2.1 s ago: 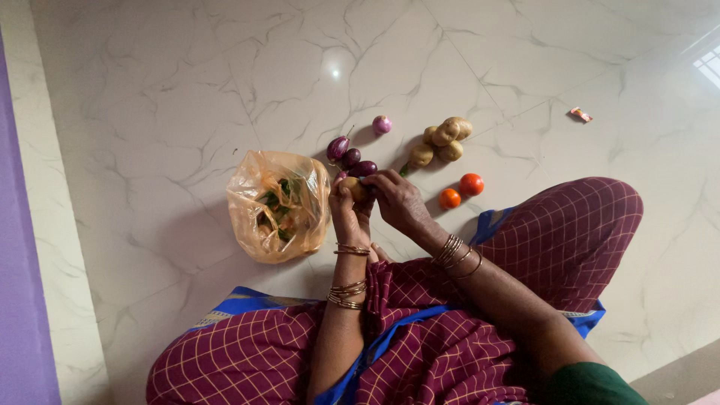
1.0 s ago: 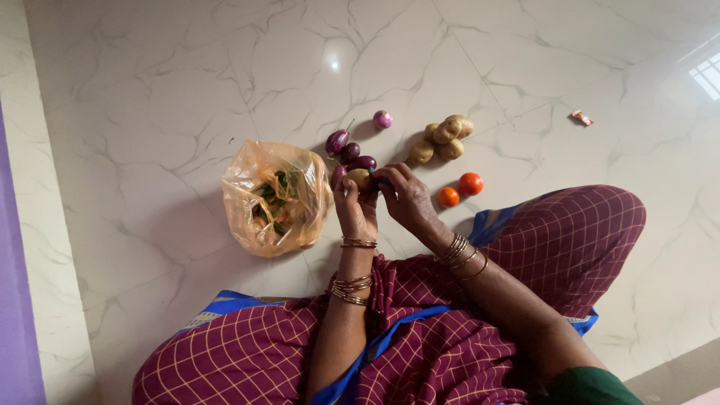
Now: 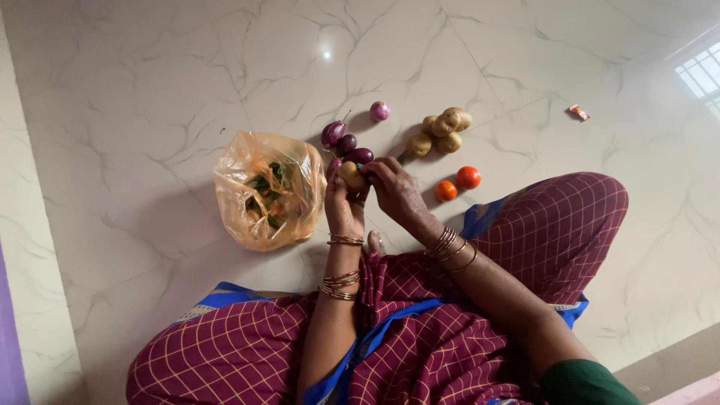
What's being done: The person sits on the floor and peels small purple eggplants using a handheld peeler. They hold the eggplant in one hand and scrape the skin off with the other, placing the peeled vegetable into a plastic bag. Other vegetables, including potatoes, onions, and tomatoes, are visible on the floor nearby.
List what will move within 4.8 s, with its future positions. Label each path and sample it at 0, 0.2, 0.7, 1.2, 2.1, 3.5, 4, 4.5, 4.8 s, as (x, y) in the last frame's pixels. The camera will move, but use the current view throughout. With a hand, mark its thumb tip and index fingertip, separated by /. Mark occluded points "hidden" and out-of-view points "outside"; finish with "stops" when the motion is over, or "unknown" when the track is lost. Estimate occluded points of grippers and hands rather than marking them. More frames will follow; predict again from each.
small brown potato: (352, 174) (348, 175) (366, 174) (401, 123) (412, 112) (412, 130) stops
small blue peeler: (366, 173) (361, 177) (371, 169) (409, 177) hidden (373, 204) (359, 195) (365, 187) (360, 190)
reddish-brown onion: hidden hidden hidden hidden hidden hidden (262, 183) (346, 190) (344, 186)
left hand: (338, 178)/(338, 162) (337, 176)/(338, 159) (350, 174)/(354, 165) (377, 129)/(376, 124) (415, 129)/(407, 123) (247, 202)/(240, 203) (263, 185)/(248, 170) (348, 192)/(338, 178) (340, 188)/(336, 174)
right hand: (371, 176)/(366, 167) (368, 187)/(363, 176) (378, 176)/(372, 166) (414, 177)/(406, 171) (389, 214)/(389, 209) (377, 205)/(368, 200) (365, 197)/(354, 187) (371, 193)/(363, 180) (369, 197)/(360, 188)

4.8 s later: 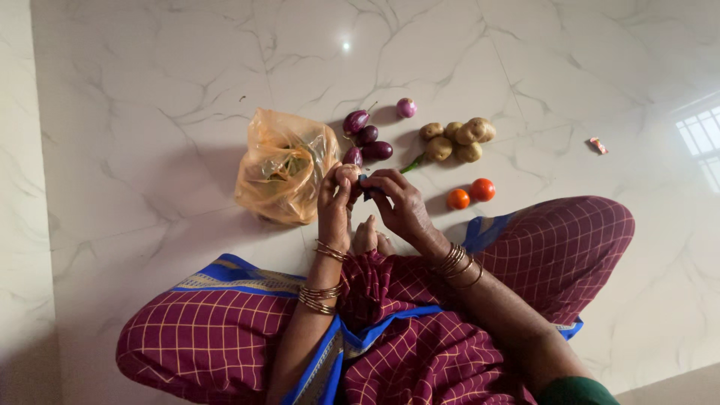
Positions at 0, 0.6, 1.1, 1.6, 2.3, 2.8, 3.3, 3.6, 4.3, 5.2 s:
small blue peeler: (366, 185) (376, 175) (373, 181) (377, 181) (362, 186) (377, 178) (380, 180) (370, 182) (363, 177) (370, 173)
reddish-brown onion: (349, 177) (357, 181) (354, 180) (362, 183) (353, 175) (364, 183) (357, 177) (353, 176) stops
left hand: (345, 179)/(342, 163) (342, 174)/(353, 167) (341, 174)/(353, 164) (361, 177)/(363, 167) (346, 171)/(348, 162) (358, 175)/(367, 169) (344, 172)/(356, 168) (356, 175)/(353, 166) (351, 171)/(352, 167) (348, 174)/(353, 169)
right hand: (374, 193)/(367, 182) (382, 180)/(376, 168) (379, 182)/(374, 171) (382, 183)/(374, 171) (369, 193)/(363, 184) (381, 177)/(376, 168) (381, 180)/(376, 168) (377, 185)/(371, 174) (374, 190)/(366, 181) (377, 181)/(375, 172)

